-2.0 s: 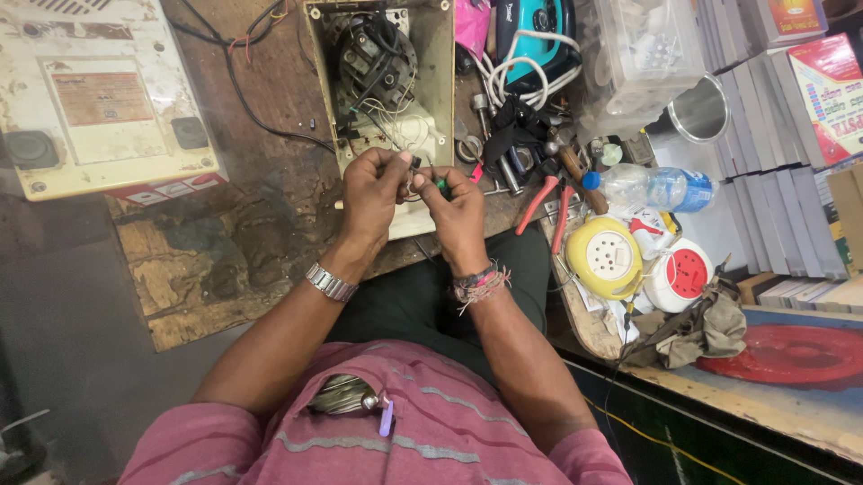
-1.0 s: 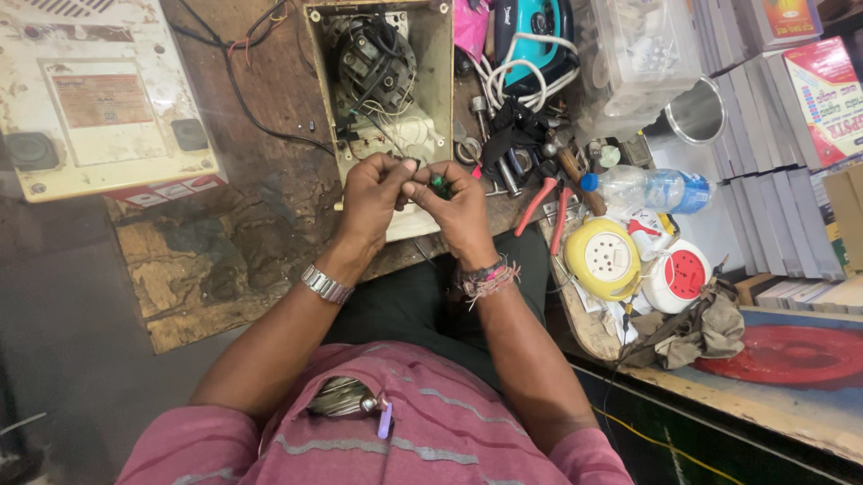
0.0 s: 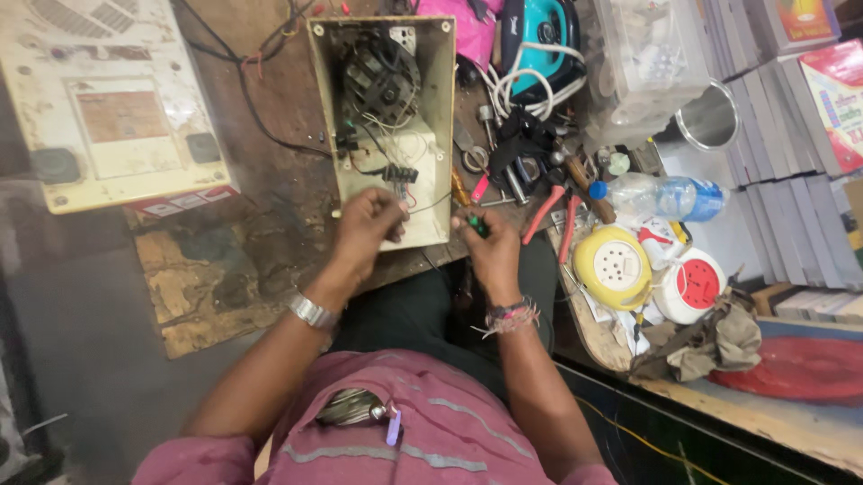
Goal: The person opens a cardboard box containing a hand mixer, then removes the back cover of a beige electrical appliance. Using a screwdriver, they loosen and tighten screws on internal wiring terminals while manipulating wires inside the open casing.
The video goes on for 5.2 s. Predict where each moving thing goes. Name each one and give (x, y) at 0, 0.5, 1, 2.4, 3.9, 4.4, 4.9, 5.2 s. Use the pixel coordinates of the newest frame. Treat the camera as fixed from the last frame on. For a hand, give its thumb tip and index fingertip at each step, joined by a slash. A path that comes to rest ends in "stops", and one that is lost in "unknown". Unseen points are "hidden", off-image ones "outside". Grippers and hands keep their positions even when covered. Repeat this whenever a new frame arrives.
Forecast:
green-handled screwdriver: (475, 222) (458, 248) (467, 237) (448, 274) (433, 177) (416, 174) stops
black power cord end: (376, 92) (376, 92) (376, 92) (371, 74) (346, 83) stops
left hand: (403, 202)/(399, 204) (347, 205)/(344, 203) (415, 210)/(390, 170) (361, 71)/(351, 72) (391, 176)/(396, 166) (395, 182)/(403, 173) stops
right hand: (457, 223)/(462, 215) (440, 249)/(443, 241) (448, 236)/(449, 227) (431, 280)/(433, 272) (420, 183)/(423, 172) (410, 180)/(410, 170) stops

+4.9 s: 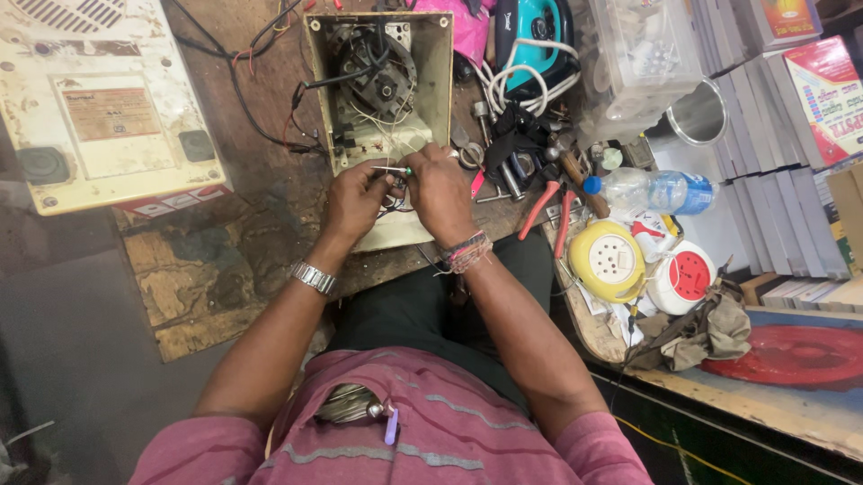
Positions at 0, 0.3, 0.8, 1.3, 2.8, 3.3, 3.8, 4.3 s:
green-handled screwdriver: (405, 170) (407, 170) (401, 169) (412, 174) (458, 236) (464, 208) (460, 177) (419, 179)
right hand: (409, 176)/(406, 168) (408, 176)/(405, 166) (405, 174)/(407, 166) (413, 179)/(406, 162) (451, 233)/(457, 220) (465, 214)/(469, 204) (445, 182)/(447, 171) (413, 187)/(412, 173)

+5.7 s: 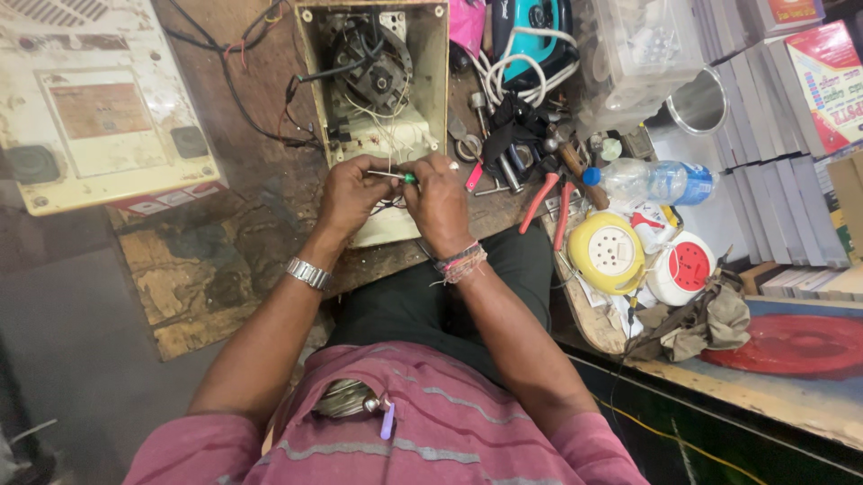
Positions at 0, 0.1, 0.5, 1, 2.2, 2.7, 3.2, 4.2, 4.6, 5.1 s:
green-handled screwdriver: (406, 178) (408, 177) (407, 178) (406, 179) (418, 167) (420, 166) (418, 171) (418, 169) (421, 164) (417, 171)

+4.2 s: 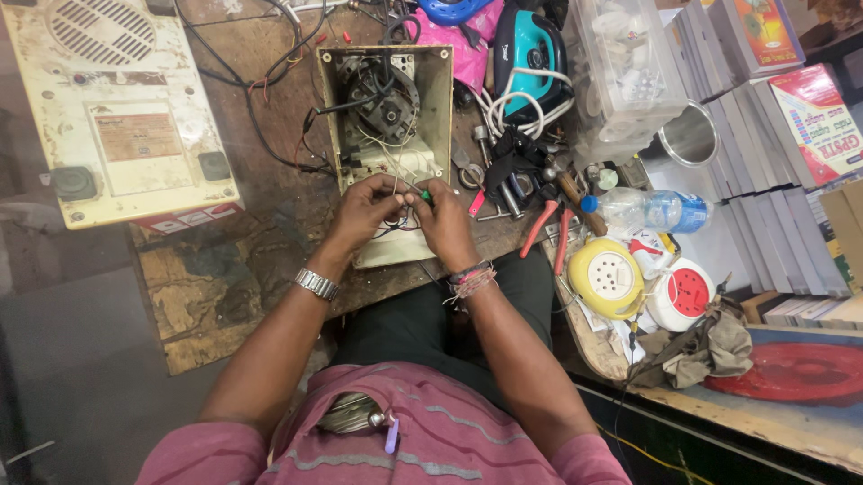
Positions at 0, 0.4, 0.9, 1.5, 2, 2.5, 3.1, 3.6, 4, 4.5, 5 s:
green-handled screwdriver: (423, 195) (426, 191) (423, 197) (415, 199) (416, 200) (422, 215) (415, 219) (414, 218) (420, 216) (421, 217) (422, 206)
right hand: (410, 196)/(419, 193) (410, 194)/(415, 194) (411, 199)/(412, 189) (415, 205)/(410, 193) (412, 205)/(413, 191) (417, 215)/(415, 199) (411, 216)/(409, 198) (408, 213)/(409, 199) (414, 212)/(412, 197) (418, 221)/(409, 198) (417, 209)/(413, 195)

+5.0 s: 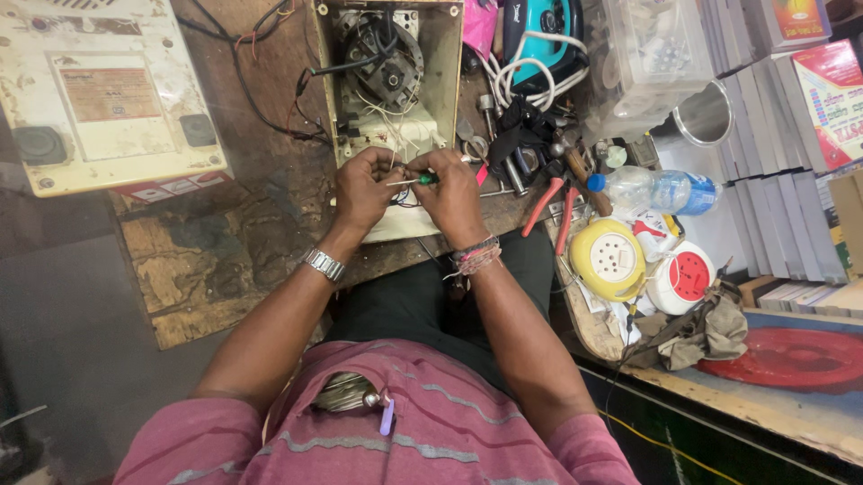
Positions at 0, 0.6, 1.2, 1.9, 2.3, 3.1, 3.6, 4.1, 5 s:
green-handled screwdriver: (422, 179) (422, 168) (420, 176) (423, 165) (420, 165) (420, 171) (418, 167) (441, 181) (420, 169)
right hand: (416, 183)/(413, 168) (414, 174)/(412, 161) (415, 182)/(410, 164) (410, 171)/(413, 158) (413, 172)/(415, 160) (417, 177)/(413, 163) (412, 175)/(411, 162) (439, 191)/(443, 173) (411, 172)/(416, 164)

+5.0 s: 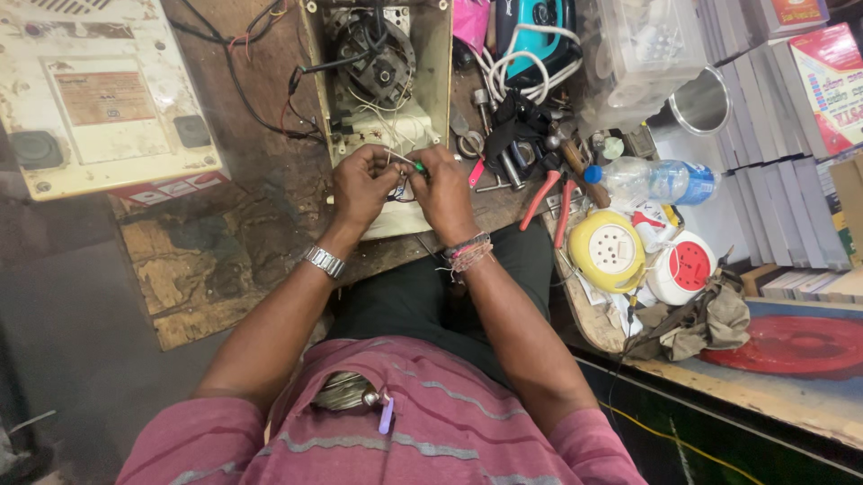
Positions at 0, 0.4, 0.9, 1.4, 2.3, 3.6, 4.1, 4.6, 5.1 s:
green-handled screwdriver: (417, 166) (418, 158) (419, 162) (428, 156) (422, 166) (398, 173) (398, 172) (397, 171) (426, 166)

